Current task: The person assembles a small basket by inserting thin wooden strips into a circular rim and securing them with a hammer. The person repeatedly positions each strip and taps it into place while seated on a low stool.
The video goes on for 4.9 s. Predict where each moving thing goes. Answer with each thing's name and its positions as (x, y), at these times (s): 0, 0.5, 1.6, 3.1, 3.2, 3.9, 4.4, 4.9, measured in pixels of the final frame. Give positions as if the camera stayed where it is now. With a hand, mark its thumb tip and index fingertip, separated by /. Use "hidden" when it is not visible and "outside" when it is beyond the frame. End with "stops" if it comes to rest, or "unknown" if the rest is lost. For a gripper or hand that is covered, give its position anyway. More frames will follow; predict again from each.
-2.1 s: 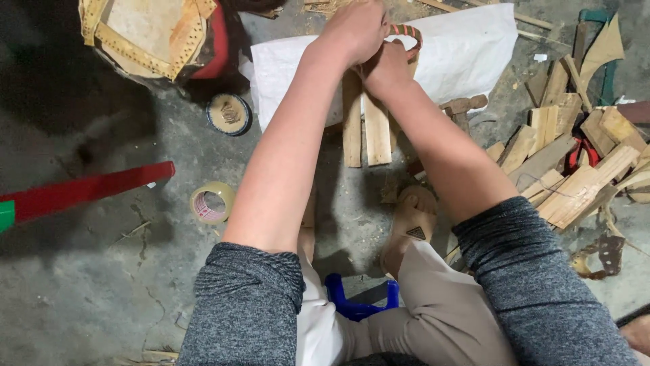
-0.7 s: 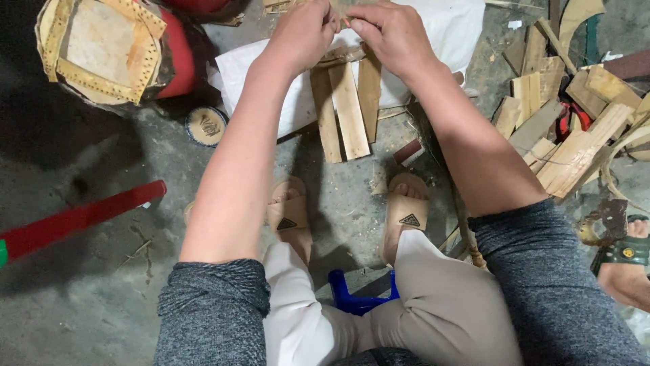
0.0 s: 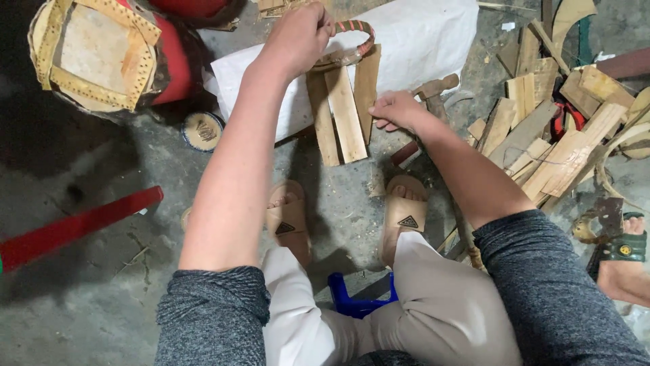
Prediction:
circular rim wrapped in red and green tape: (343, 45) (341, 46) (347, 45) (331, 47) (330, 49) (345, 46) (348, 45) (343, 45)
claw hammer with wooden handle: (444, 124) (444, 124) (444, 124) (444, 124) (444, 124) (444, 124) (444, 124) (447, 147)
left hand: (323, 27)/(327, 36) (323, 28)/(327, 39) (325, 31)/(325, 42) (321, 86)/(329, 92) (334, 95)/(337, 105) (330, 47)/(336, 49) (328, 44)/(334, 48) (322, 46)/(329, 48)
right hand: (368, 111)/(376, 112) (375, 96)/(379, 96) (376, 87)/(378, 92) (345, 21)/(342, 24) (344, 22)/(343, 26) (350, 22)/(365, 24) (423, 69)/(424, 55) (437, 186)/(458, 171)

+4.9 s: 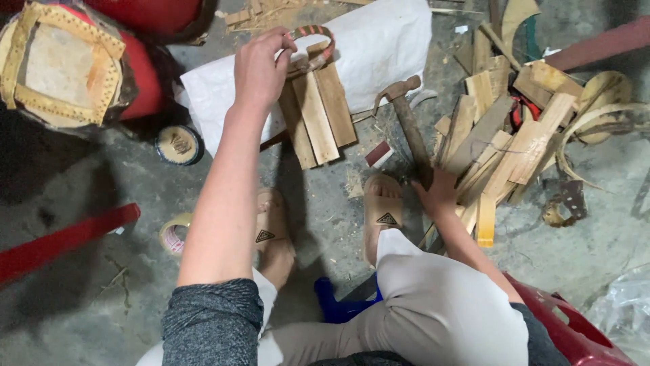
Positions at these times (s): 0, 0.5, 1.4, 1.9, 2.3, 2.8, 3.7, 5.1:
claw hammer with wooden handle: (414, 140) (416, 143) (335, 136) (330, 130) (328, 127) (330, 126) (334, 125) (330, 113)
right hand: (412, 181)/(431, 166) (419, 179)/(430, 178) (351, 157)/(360, 142) (355, 148)/(364, 131) (356, 143)/(366, 131) (359, 142)/(370, 131) (361, 143)/(369, 132) (369, 127)/(365, 104)

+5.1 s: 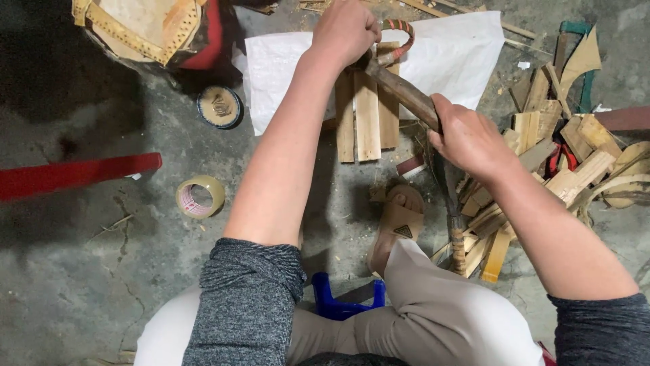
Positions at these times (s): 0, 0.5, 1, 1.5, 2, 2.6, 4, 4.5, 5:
claw hammer with wooden handle: (427, 110) (435, 104) (444, 98) (445, 97) (445, 97) (451, 93) (453, 92) (452, 93) (448, 98)
right hand: (430, 135)/(432, 111) (440, 133)/(441, 103) (449, 123)/(447, 96) (453, 117)/(450, 98) (452, 118)/(448, 93) (452, 114)/(452, 89) (457, 114)/(450, 86) (452, 117)/(450, 88) (449, 124)/(448, 91)

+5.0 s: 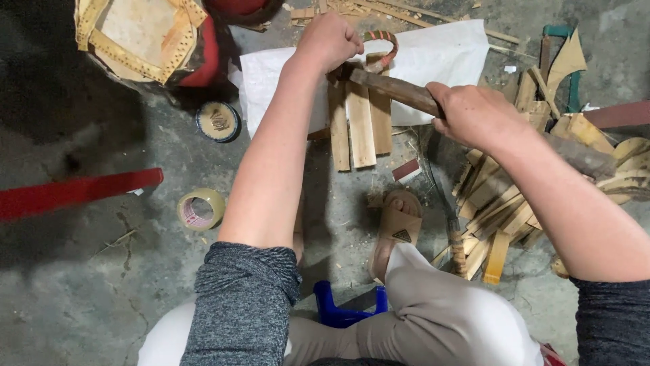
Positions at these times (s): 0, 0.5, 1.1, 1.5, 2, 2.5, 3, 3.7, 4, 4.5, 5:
circular rim wrapped in red and green tape: (368, 54) (366, 55) (364, 55) (363, 58) (357, 59) (358, 57) (353, 56) (365, 59) stops
claw hammer with wooden handle: (434, 104) (428, 108) (466, 163) (464, 195) (527, 221) (541, 226) (552, 233) (490, 242) stops
left hand: (349, 49)/(362, 57) (352, 49)/(362, 55) (351, 49)/(361, 60) (347, 54)/(355, 55) (339, 55)/(342, 48) (340, 56)/(345, 47) (334, 56)/(341, 48) (349, 59)/(357, 63) (350, 61)/(360, 69) (348, 64)/(356, 69) (345, 65)/(355, 71)
right hand: (436, 128)/(434, 97) (431, 131)/(427, 100) (452, 194)/(455, 167) (429, 222)/(450, 206) (454, 231)/(478, 225) (458, 231)/(481, 223) (468, 234)/(488, 224) (484, 207)/(522, 197) (473, 134)/(495, 98) (385, 66)/(384, 26) (374, 56)/(372, 31)

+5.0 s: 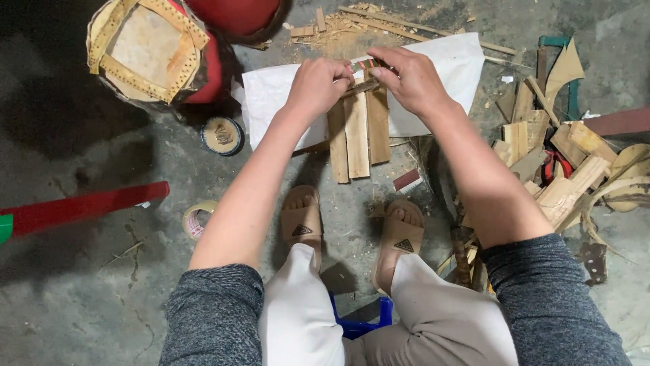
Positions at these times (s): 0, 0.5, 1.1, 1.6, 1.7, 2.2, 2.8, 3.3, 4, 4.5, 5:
circular rim wrapped in red and green tape: (361, 78) (354, 81) (355, 81) (358, 81) (358, 80) (358, 79) (358, 77) (371, 75) stops
left hand: (343, 82)/(353, 87) (323, 96)/(331, 93) (320, 116)/(326, 114) (326, 116)/(332, 112) (328, 114)/(334, 110) (318, 98)/(327, 95) (325, 85)/(333, 81) (362, 82)/(368, 82) stops
right hand: (371, 73)/(368, 50) (378, 75)/(375, 60) (384, 76)/(380, 62) (390, 77)/(386, 64) (390, 77)/(386, 64) (390, 75)/(385, 63) (388, 73)/(384, 62) (394, 68)/(398, 47) (386, 142)/(385, 138) (385, 147)/(385, 144) (386, 148)/(385, 148)

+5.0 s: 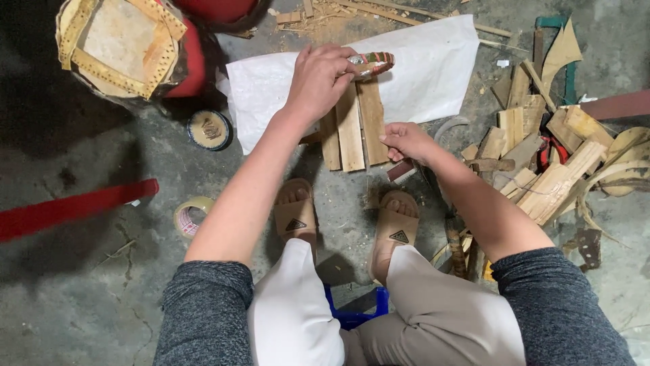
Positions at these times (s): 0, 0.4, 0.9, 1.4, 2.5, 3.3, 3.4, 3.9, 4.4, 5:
thin brown wooden strip: (372, 118) (381, 117) (420, 98) (431, 78) (445, 107) (426, 158) (423, 163) (424, 135) (446, 119) (429, 113)
left hand: (352, 73)/(361, 73) (349, 74)/(358, 73) (350, 76)/(358, 74) (349, 76)/(355, 76) (355, 80)/(361, 84) (352, 82)/(358, 81) (353, 80)/(358, 79) (352, 82)/(359, 81) (345, 80)/(351, 79) (335, 86)/(340, 85)
right hand: (380, 139)/(378, 139) (390, 141)/(394, 144) (407, 113)/(442, 98) (429, 92)/(437, 72) (451, 75)/(446, 68) (422, 138)/(420, 130) (419, 143)/(414, 135) (401, 121)/(407, 105) (423, 122)/(429, 98) (407, 101)/(421, 90)

